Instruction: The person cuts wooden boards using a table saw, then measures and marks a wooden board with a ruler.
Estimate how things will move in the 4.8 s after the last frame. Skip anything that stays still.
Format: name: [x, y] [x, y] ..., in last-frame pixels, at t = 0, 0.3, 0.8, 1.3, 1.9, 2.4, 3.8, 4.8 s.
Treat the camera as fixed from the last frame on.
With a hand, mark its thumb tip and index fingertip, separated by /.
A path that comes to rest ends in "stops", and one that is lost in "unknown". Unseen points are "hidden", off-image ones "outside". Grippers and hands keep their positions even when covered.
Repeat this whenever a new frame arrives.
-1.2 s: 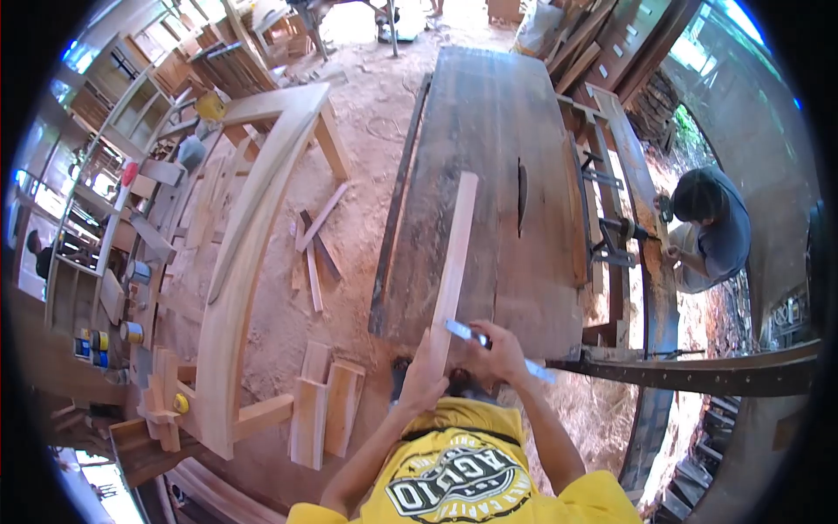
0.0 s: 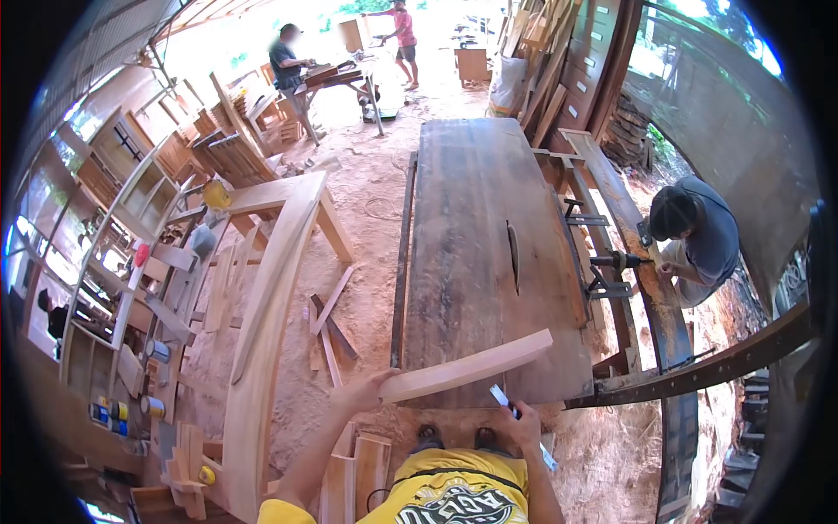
long pale wooden board: [467, 368] [447, 373] [461, 368] [469, 365] [469, 364] [456, 370] [448, 377] [448, 374]
metal ruler: [522, 424] [524, 437] [562, 391] [556, 380] [556, 380] [554, 377] [557, 387] [557, 389]
left hand: [382, 400]/[397, 373] [445, 380]/[451, 356] [528, 356]/[535, 332] [527, 354]/[536, 332] [527, 354]/[535, 332] [527, 351]/[530, 335] [539, 337]/[537, 333] [540, 338]/[538, 333]
right hand: [504, 410]/[510, 404] [515, 419]/[524, 416] [548, 366]/[555, 366] [543, 357]/[549, 355] stops

